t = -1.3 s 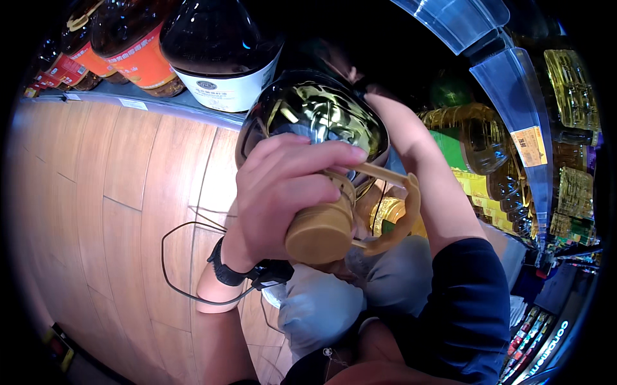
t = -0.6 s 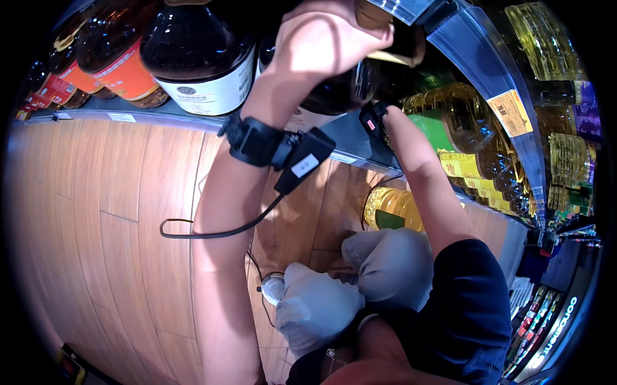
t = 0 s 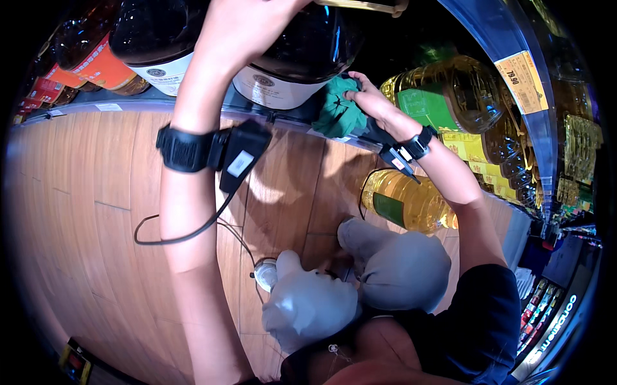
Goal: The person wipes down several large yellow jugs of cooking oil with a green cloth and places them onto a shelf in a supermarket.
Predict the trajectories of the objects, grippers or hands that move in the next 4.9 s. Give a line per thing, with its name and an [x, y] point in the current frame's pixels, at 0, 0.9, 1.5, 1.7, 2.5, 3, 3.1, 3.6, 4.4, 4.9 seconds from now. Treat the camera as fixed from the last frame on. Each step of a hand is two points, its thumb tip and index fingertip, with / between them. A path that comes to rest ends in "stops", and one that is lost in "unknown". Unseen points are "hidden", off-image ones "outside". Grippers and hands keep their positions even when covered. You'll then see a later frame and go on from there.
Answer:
dark oil jug with white label: [294, 53] [294, 66] stops
green cloth: [339, 109] [477, 215] [466, 240] [463, 238] [445, 206] [464, 185] [463, 177] [436, 191] [411, 204] [364, 216]
yellow oil jug with green label: [407, 201] [407, 201] [407, 201] [407, 201] [399, 210] [401, 225] [408, 229] [421, 220] [429, 208] [420, 205]
left hand: outside [339, 73]/[340, 49] [393, 163]/[383, 166] [447, 187]/[439, 194] [442, 179]/[426, 183] [434, 200]/[430, 198] [440, 206]/[434, 208] [437, 179]/[445, 192] [412, 184]/[409, 170] [368, 210]/[372, 203]
right hand: [344, 94]/[344, 76] [495, 207]/[477, 173] [473, 228]/[465, 210] [469, 227]/[460, 202] [439, 198]/[433, 187] [473, 172]/[465, 150] [484, 177]/[476, 152] [430, 214]/[430, 197] [445, 192]/[446, 196] [463, 180]/[466, 197]

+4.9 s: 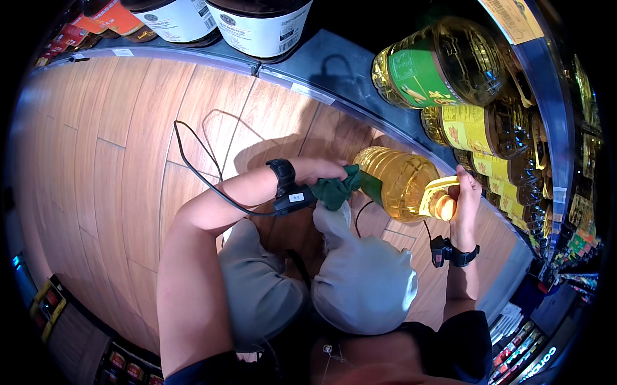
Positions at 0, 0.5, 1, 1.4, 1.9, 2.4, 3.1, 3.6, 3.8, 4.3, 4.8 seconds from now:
green cloth: [342, 188] [323, 196] [313, 197] [311, 194] [321, 210] [349, 146] [334, 121] [330, 90] [325, 84] [295, 113] [343, 91]
yellow oil jug with green label: [403, 185] [384, 172] [367, 166] [381, 161] [366, 164] [386, 77] [381, 41] [391, 27] [389, 24] [382, 26] [380, 14]
left hand: [346, 182]/[354, 177] [336, 179]/[340, 192] [328, 180]/[334, 188] [330, 178]/[334, 173] [345, 186]/[350, 201] [360, 115]/[377, 120] [352, 85]/[357, 86] [329, 74]/[321, 9] [327, 65]/[327, 2] [355, 72]/[320, 20] [364, 62]/[334, 31]
right hand: [459, 166]/[460, 186] [427, 129]/[424, 151] [388, 126]/[378, 137] [373, 128]/[366, 141] [439, 226]/[449, 231] [566, 213]/[553, 190] [522, 73]/[506, 68] [493, 39]/[480, 35] [485, 30]/[471, 24] [491, 45]/[469, 28] [464, 29]/[465, 58]

